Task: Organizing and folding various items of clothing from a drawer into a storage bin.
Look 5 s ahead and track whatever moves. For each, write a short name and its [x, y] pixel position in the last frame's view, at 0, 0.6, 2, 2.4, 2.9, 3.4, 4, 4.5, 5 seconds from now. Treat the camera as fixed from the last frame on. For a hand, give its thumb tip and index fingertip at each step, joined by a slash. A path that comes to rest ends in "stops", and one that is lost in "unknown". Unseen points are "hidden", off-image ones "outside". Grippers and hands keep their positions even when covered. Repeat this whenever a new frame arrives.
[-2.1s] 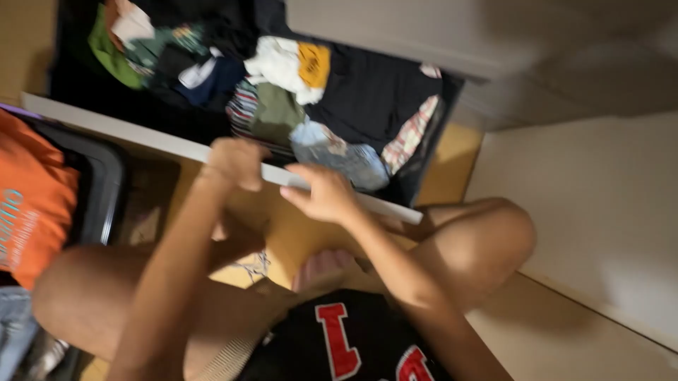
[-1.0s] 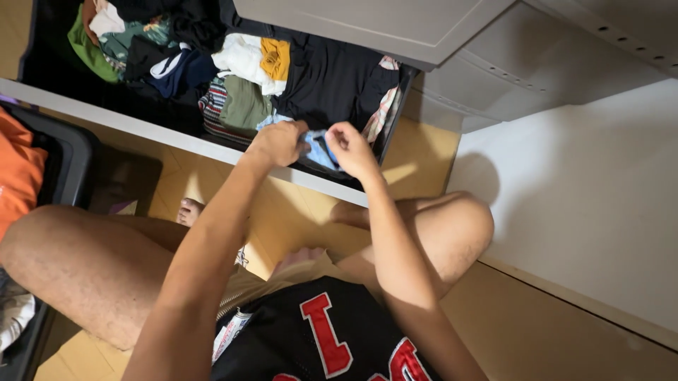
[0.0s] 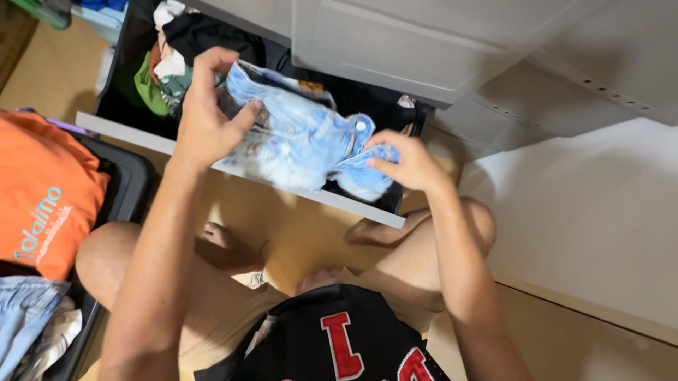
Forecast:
light blue denim shorts: [302, 138] [295, 166] [306, 142] [313, 134] [301, 200] outside outside outside hidden
left hand: [257, 104]/[235, 65] [236, 141]/[242, 146] [212, 97]/[166, 95] [343, 159]/[321, 110] [258, 213]/[149, 100] outside outside outside unknown
right hand: [369, 164]/[368, 147] [358, 201]/[356, 178] [416, 119]/[431, 106] [347, 147]/[353, 105] [359, 177]/[363, 97] [129, 226]/[100, 149] [18, 250]/outside [318, 166]/[319, 154] [291, 187]/[292, 179]

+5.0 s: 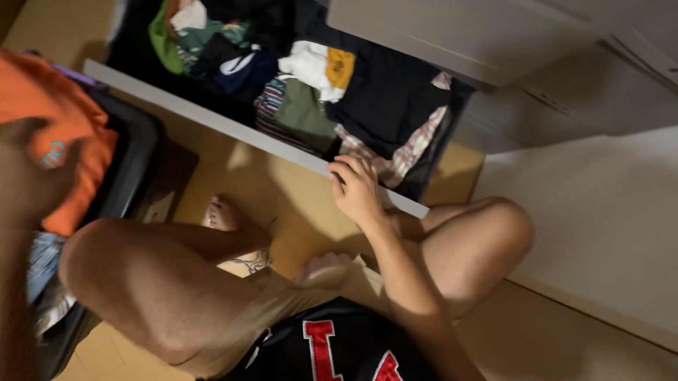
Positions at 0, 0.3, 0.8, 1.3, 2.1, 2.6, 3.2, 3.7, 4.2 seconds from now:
black garment with straps: [390, 101] [390, 101] [390, 97] [384, 140] [317, 132] [287, 119] [363, 184] [358, 191] [370, 172]
right hand: [330, 175]/[332, 166] [329, 170]/[341, 166] [332, 188]/[340, 178] [387, 159]/[371, 143] [431, 155]/[399, 123] [416, 167]/[426, 93] [402, 143]/[410, 117] [417, 180]/[402, 116] [402, 156]/[388, 118]

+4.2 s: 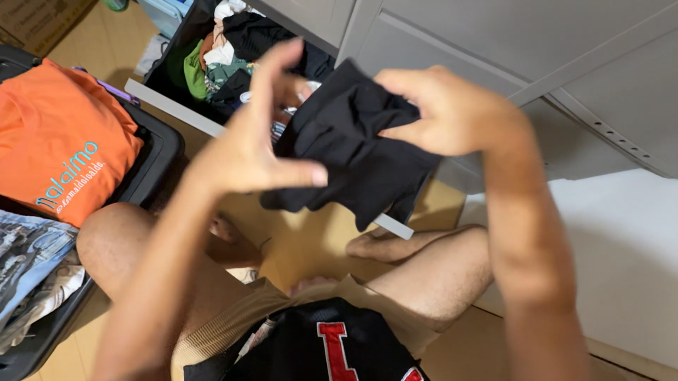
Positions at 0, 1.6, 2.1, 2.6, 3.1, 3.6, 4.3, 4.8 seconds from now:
black garment with straps: [355, 146] hidden outside outside outside outside outside [102, 312]
right hand: [382, 137]/[370, 107] outside outside outside [5, 148]/outside [301, 135]/[297, 125] [350, 164]/[346, 152] [390, 175]/[393, 174]

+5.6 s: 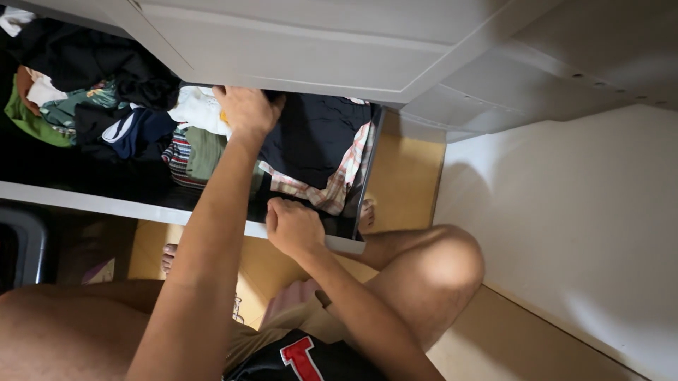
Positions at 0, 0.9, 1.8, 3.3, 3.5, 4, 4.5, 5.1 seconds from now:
black folded shorts: [312, 138] [294, 171] outside outside outside outside stops
black ribbed top: [95, 55] [95, 55] [95, 55] [95, 55] [95, 55] [95, 55] [120, 74] [146, 151]
left hand: [284, 100]/[255, 69] [292, 221]/[288, 206] outside outside outside [140, 171]/[134, 164] [111, 88]/[103, 58] [187, 203]/[179, 199]
right hand: [272, 212]/[274, 209] [303, 172]/[307, 149] outside outside outside [220, 232]/[218, 207] [218, 233]/[214, 212] [215, 238]/[213, 216]

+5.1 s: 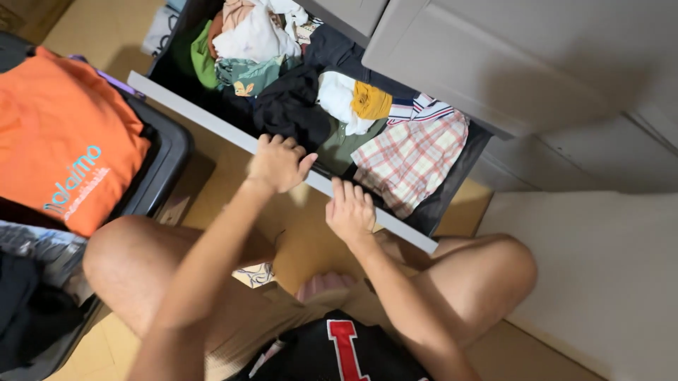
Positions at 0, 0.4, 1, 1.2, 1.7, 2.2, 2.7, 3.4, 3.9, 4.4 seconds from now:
black ribbed top: [291, 106] [291, 106] [291, 106] [291, 106] [310, 101] [438, 136] [340, 65] [342, 236] [263, 196] outside
left hand: [315, 162]/[301, 158] [319, 158]/[304, 145] [318, 173]/[305, 154] [308, 148]/[295, 126] [342, 93]/[337, 83] [339, 107]/[331, 88] [247, 21]/[221, 13] [379, 168]/[387, 157] [133, 232]/[132, 212] unknown
right hand: [333, 200]/[336, 178] [335, 192]/[338, 173] [333, 200]/[337, 180] [334, 199]/[338, 180] [338, 171]/[356, 147] [484, 65]/[491, 70] [472, 27]/[460, 19] [347, 199]/[353, 126] [331, 152]/[323, 129] outside

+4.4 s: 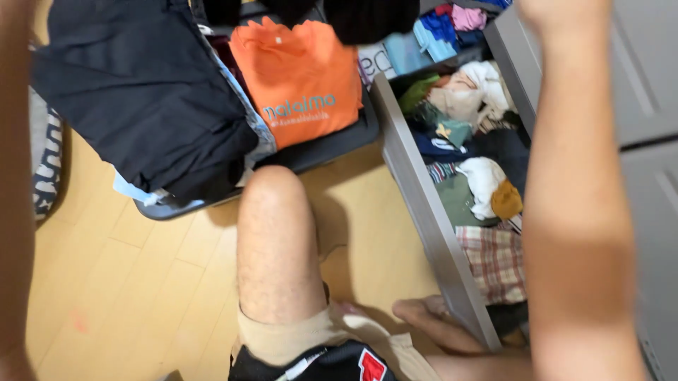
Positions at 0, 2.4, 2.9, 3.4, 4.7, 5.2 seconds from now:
black ribbed top: [350, 13] hidden [349, 70] [336, 62] [309, 62] [331, 86]
right hand: [489, 19]/[477, 8] [367, 147]/[368, 143] [380, 129]/[383, 117] [361, 146]/[374, 124] [353, 141]/[335, 135] [349, 174]/[338, 169]

